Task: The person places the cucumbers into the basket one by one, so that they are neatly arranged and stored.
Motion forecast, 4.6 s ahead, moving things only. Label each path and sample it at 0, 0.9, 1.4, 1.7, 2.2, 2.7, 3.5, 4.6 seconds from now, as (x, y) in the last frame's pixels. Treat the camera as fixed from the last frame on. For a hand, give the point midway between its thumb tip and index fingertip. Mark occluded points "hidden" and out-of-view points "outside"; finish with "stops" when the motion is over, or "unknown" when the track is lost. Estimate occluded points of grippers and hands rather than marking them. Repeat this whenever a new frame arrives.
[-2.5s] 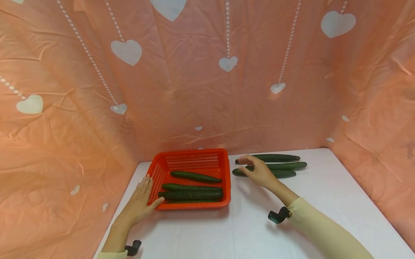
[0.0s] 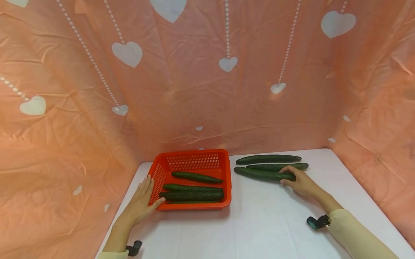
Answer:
dark green cucumber: (265, 174) (269, 165) (262, 159) (251, 160) (231, 163) (214, 166) (196, 171) (188, 176)
right hand: (277, 177) (283, 169) (276, 163) (265, 162) (244, 164) (226, 166) (204, 171) (194, 174)

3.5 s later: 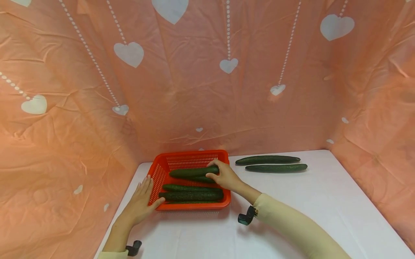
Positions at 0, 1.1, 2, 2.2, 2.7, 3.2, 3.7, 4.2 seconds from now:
dark green cucumber: (195, 172) (187, 177) (193, 182) stops
right hand: (203, 172) (194, 175) (222, 161) (229, 161) (253, 161) (279, 163) (288, 165) (287, 168)

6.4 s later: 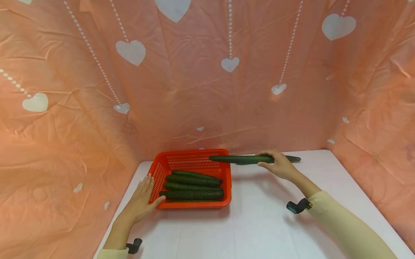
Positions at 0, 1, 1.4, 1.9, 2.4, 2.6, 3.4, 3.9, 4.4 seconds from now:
dark green cucumber: (241, 159) (202, 177) (193, 181) (189, 187) (190, 193) stops
right hand: (255, 160) (214, 176) (205, 180) (201, 185) (200, 185) (202, 182) (233, 170) (260, 164) (273, 158)

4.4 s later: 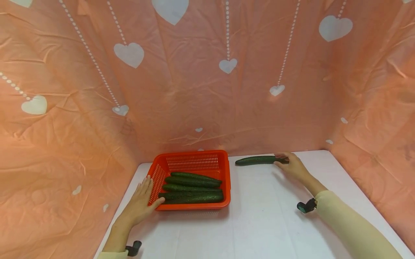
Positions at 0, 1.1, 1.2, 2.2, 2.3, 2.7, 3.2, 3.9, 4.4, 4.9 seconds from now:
curved dark green cucumber: (267, 159) (266, 161) (266, 161) (266, 164) (266, 164) (267, 159) (262, 153) (228, 159) (205, 167) (194, 174)
right hand: (272, 159) (279, 161) (279, 161) (280, 168) (281, 167) (282, 164) (277, 159) (244, 163) (222, 169) (207, 175)

